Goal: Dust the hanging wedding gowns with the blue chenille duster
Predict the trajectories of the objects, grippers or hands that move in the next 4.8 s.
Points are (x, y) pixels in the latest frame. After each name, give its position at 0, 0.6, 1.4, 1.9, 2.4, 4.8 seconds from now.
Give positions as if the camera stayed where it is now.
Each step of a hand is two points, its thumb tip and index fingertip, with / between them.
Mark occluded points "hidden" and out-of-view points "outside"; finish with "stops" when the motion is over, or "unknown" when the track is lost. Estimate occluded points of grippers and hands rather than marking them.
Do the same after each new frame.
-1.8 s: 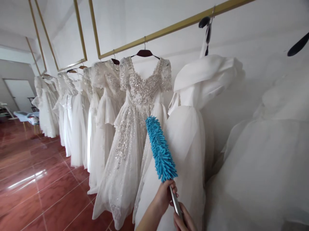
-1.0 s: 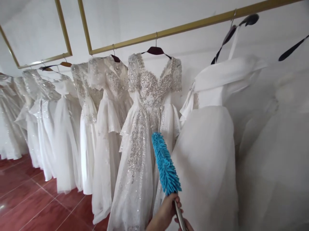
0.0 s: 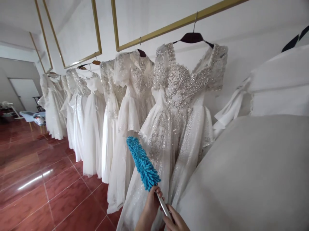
blue chenille duster: (148, 173) (157, 154) (152, 160) (155, 163) (143, 152) (109, 135)
left hand: (159, 184)/(156, 192) (168, 166)/(164, 170) (162, 175)/(158, 181) (165, 175)/(162, 179) (153, 164)/(151, 169) (114, 140)/(113, 143)

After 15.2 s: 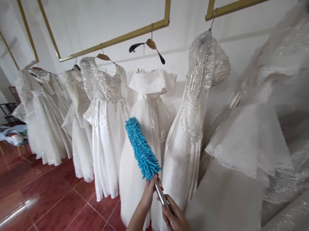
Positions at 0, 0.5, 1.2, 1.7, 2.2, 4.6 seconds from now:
blue chenille duster: (147, 160) (138, 195) (134, 146) (126, 162) (120, 151) (124, 148)
left hand: (157, 175)/(160, 183) (148, 203)/(150, 208) (139, 155)/(142, 162) (128, 171)/(132, 176) (123, 159)/(124, 168) (124, 153)/(125, 158)

